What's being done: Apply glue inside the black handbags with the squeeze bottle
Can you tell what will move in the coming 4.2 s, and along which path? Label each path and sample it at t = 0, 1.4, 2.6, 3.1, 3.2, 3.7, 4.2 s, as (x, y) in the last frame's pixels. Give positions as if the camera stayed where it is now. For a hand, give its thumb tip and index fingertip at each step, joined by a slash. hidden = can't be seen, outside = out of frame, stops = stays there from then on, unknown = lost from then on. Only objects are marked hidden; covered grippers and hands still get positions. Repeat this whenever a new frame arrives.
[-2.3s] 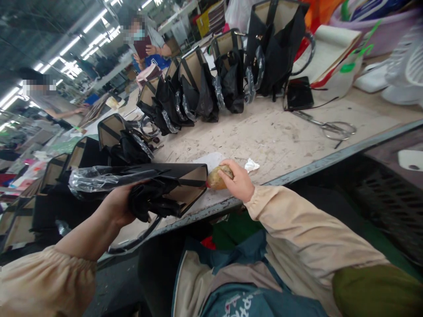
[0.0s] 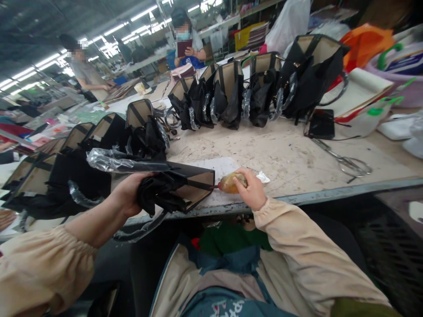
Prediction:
black and tan handbag: (172, 187) (186, 176) hidden hidden hidden (184, 178) (183, 177)
amber glue squeeze bottle with red nozzle: (231, 183) (242, 180) (237, 180) stops
left hand: (158, 178)/(166, 176) (174, 161)/(179, 161) unknown
right hand: (234, 179)/(233, 174) (248, 172)/(248, 167) (244, 183)/(240, 178) stops

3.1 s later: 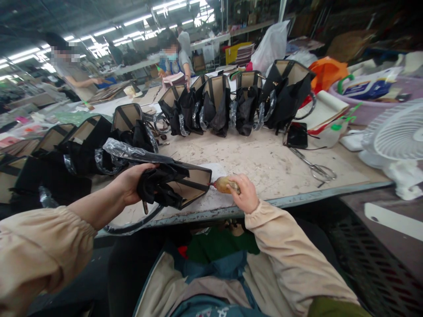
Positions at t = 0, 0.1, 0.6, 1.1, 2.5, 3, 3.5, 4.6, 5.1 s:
black and tan handbag: hidden hidden (171, 183) (170, 183) (170, 183) (173, 181) (176, 178) hidden (120, 185)
amber glue squeeze bottle with red nozzle: (224, 185) (223, 186) (224, 185) (223, 186) (226, 178) (225, 178) (241, 178) (160, 201) (158, 201)
right hand: (228, 186)/(227, 181) (228, 186)/(227, 182) (228, 187)/(225, 182) (227, 188)/(224, 183) (230, 180)/(228, 175) (230, 178)/(229, 173) (235, 172)/(232, 175) (170, 181)/(160, 178) (169, 183)/(148, 187)

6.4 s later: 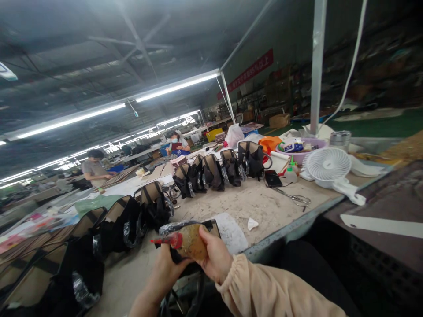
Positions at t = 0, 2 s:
black and tan handbag: (181, 250) (206, 248)
amber glue squeeze bottle with red nozzle: (190, 241) (217, 227)
left hand: (191, 254)/(177, 236) (209, 235)/(209, 221)
right hand: (199, 225)/(187, 228) (219, 213)/(212, 216)

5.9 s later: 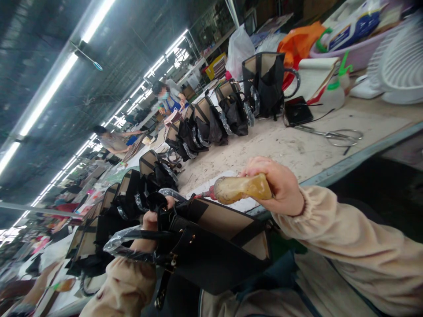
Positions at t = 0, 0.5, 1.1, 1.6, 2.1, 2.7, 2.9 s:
black and tan handbag: (211, 244) (207, 239) (207, 238) (206, 235) stops
amber glue squeeze bottle with red nozzle: (238, 188) (240, 189) (240, 185) (239, 179) (238, 180) (242, 178) (239, 182)
left hand: (161, 216)/(170, 209) (160, 215)/(169, 209) (162, 213)/(170, 207) (166, 214)/(173, 207) (169, 214)/(174, 208) (171, 214)/(176, 207) (174, 213)/(177, 206)
right hand: (243, 196)/(247, 183) (248, 194)/(251, 184) (243, 192)/(250, 181) (240, 182)/(250, 173) (237, 183)/(248, 177) (242, 183)/(252, 174) (239, 186)/(250, 178)

